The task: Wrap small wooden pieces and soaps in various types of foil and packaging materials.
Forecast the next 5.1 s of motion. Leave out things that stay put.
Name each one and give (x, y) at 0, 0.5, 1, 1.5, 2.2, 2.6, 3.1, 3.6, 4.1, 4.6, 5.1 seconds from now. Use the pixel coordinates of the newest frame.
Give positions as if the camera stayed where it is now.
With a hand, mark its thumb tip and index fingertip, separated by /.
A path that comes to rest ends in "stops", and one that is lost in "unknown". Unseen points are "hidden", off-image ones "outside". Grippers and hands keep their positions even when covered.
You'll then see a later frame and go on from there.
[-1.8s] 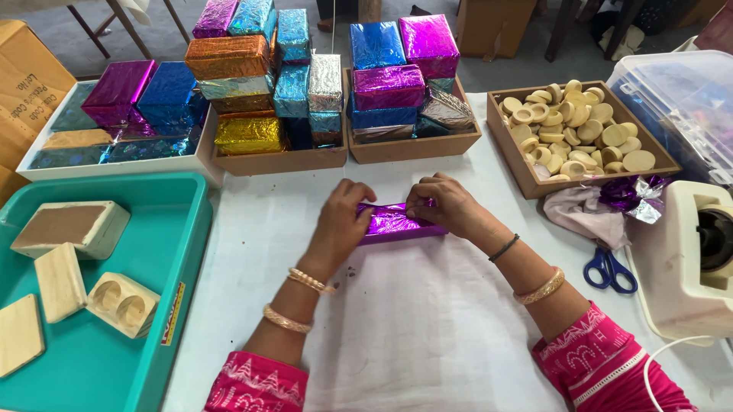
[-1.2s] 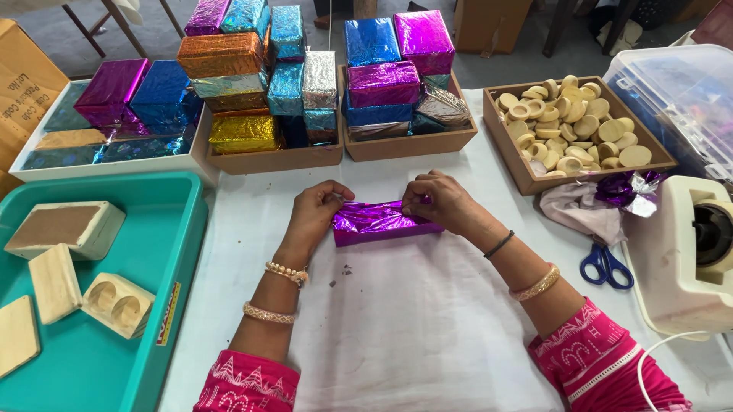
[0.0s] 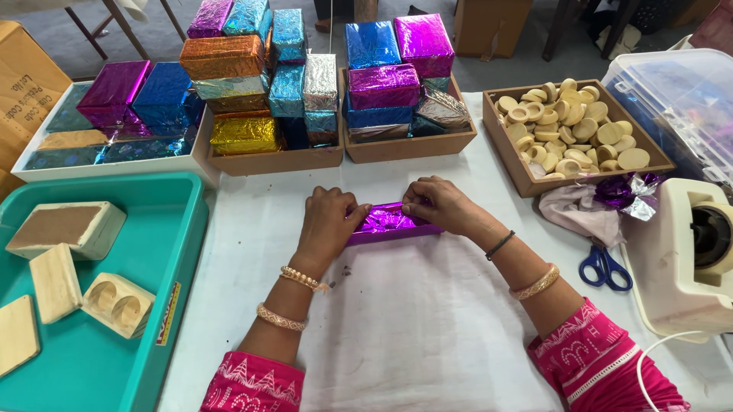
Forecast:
piece of clear tape: hidden hidden hidden hidden hidden hidden hidden (723, 282) (730, 282) outside (723, 302)
left hand: (370, 209)/(354, 217) (364, 209)/(348, 215) (357, 207)/(341, 217) (388, 224)/(387, 223) (392, 225)/(391, 216) (393, 226)/(389, 222) (390, 227)/(387, 214) stops
right hand: (404, 209)/(411, 207) (406, 206)/(408, 203) (408, 208)/(395, 203) (407, 208)/(400, 200) (424, 204)/(422, 202) (445, 197)/(442, 189) (613, 274)/(619, 258) outside/(726, 272) outside outside (717, 306)/outside

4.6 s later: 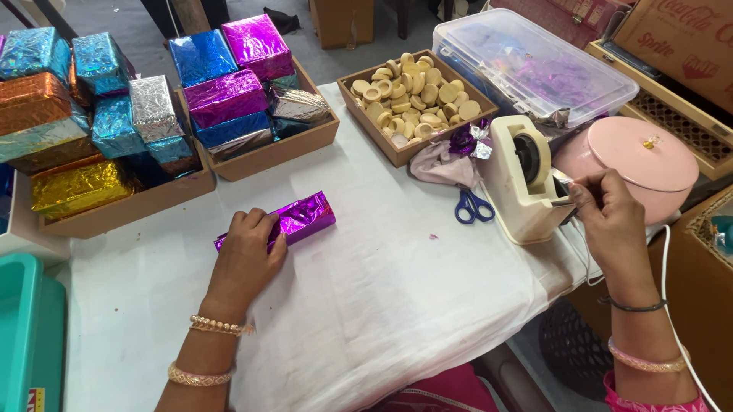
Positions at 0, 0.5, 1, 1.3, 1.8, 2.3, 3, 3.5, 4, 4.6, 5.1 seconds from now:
purple foil-wrapped block: (281, 224) (281, 223) (281, 225) (280, 224) (283, 222) (282, 231) (287, 231) (289, 231) (289, 227) (288, 225) (249, 186)
piece of clear tape: (566, 183) (562, 209) (554, 220) (554, 220) (440, 227) (281, 212) (284, 210) (290, 208) (294, 203) hidden hidden
left hand: (284, 236)/(278, 220) (284, 236)/(277, 220) (284, 234)/(276, 226) (284, 234)/(277, 224) (282, 228)/(278, 221) (288, 236)/(281, 224) (291, 236)/(280, 220) (290, 236)/(281, 221) (289, 234)/(284, 220) (301, 251)/(279, 205) (263, 212)/(210, 179)
right hand: (574, 186)/(579, 189) (559, 213)/(574, 210) (565, 215)/(568, 221) (564, 216)/(564, 220) (446, 217)/(448, 213) (285, 219)/(288, 212) (290, 211)/(294, 207) (295, 207)/(296, 203) (295, 207)/(298, 206) (296, 163)/(300, 170) (308, 136)/(293, 143)

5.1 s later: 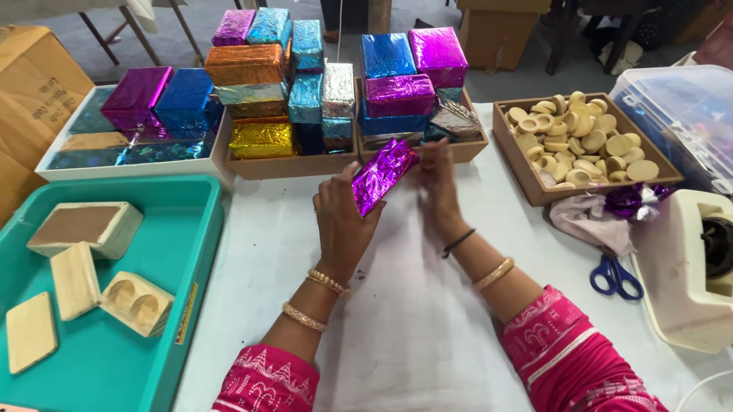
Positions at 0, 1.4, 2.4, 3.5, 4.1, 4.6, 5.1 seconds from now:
purple foil-wrapped block: (383, 177) (378, 197) (379, 204) (378, 204) (379, 203) stops
left hand: (385, 204)/(355, 162) (386, 183)/(378, 165) (380, 174)/(378, 165) (373, 181)/(365, 181) (378, 188)/(375, 181) (382, 198)/(381, 183) (382, 196)/(384, 185)
right hand: (447, 146)/(427, 149) (383, 206)/(376, 174) (384, 184)/(390, 155) (385, 182)/(380, 163) (386, 180)/(379, 152) (389, 162)/(386, 151) (385, 171)/(380, 164)

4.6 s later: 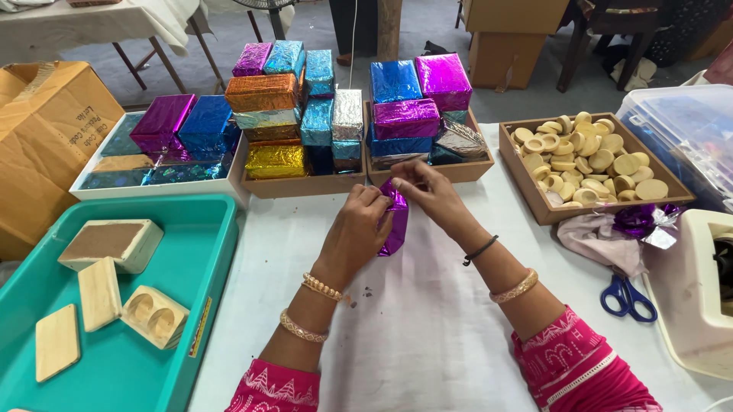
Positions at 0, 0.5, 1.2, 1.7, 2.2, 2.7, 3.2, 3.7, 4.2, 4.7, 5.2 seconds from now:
piece of clear tape: hidden hidden hidden hidden hidden hidden outside outside outside (731, 337) (634, 320)
left hand: (391, 215)/(390, 201) (391, 213)/(393, 203) (391, 209)/(381, 169) (387, 210)/(389, 197) (387, 209)/(388, 199) (383, 201)/(381, 191) (384, 210)/(382, 196) (380, 211)/(382, 196) (378, 210)/(382, 195) stops
right hand: (398, 180)/(395, 170) (394, 189)/(390, 182) (394, 199)/(398, 181) (407, 182)/(406, 169) (483, 180)/(492, 162) outside outside outside outside outside (630, 322)/(637, 319)

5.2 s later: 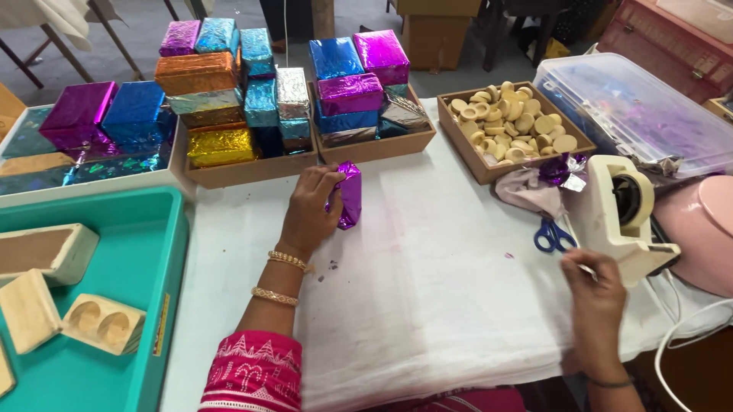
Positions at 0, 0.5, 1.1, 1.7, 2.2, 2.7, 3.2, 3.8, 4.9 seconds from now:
purple foil-wrapped block: (347, 196) (348, 198) (349, 200) (346, 198) (345, 196) (328, 159) (341, 165) (339, 183) (335, 187)
piece of clear tape: (569, 259) (359, 169) (345, 173) (349, 175) hidden hidden hidden hidden hidden
left hand: (337, 191)/(342, 176) (340, 193)/(342, 179) (341, 196)/(341, 184) (339, 194)/(342, 173) (349, 193)/(336, 156) (297, 166)/(279, 148) (332, 190)/(322, 173) (341, 196)/(329, 164) (341, 183)/(330, 166)
right hand: (567, 261)/(572, 257) (361, 168)/(370, 170) (347, 173)/(355, 166) (355, 174)/(348, 163) (356, 171)/(348, 159) (342, 208)/(334, 203) (354, 172)/(349, 155) (351, 188)/(345, 161) (335, 174)/(341, 163)

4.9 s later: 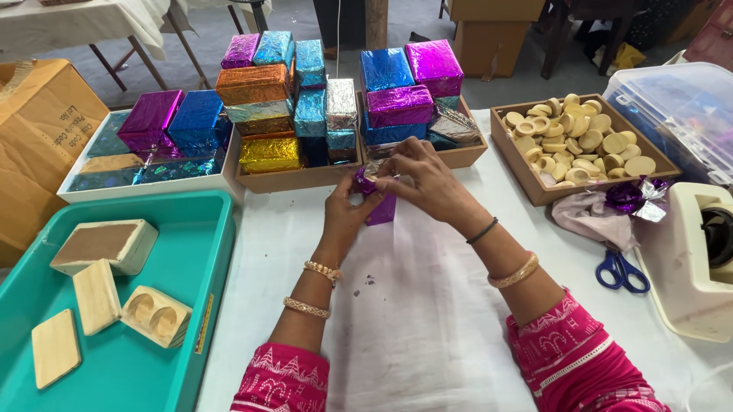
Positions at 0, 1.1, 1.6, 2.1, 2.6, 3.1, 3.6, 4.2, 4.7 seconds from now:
left hand: (384, 192)/(373, 174) (379, 187)/(369, 181) (381, 183)/(373, 173) (380, 173)/(375, 167) (374, 165)/(373, 162) (363, 185)/(356, 191) (367, 174)/(360, 174) (358, 179)/(350, 181) (360, 182)/(358, 181)
right hand: (378, 183)/(385, 172) (389, 176)/(393, 157) (387, 182)/(396, 158) (389, 182)/(397, 158) (391, 182)/(383, 168) (390, 183)/(378, 168) (390, 179)/(380, 164) (380, 187)/(370, 179) (378, 181)/(367, 168)

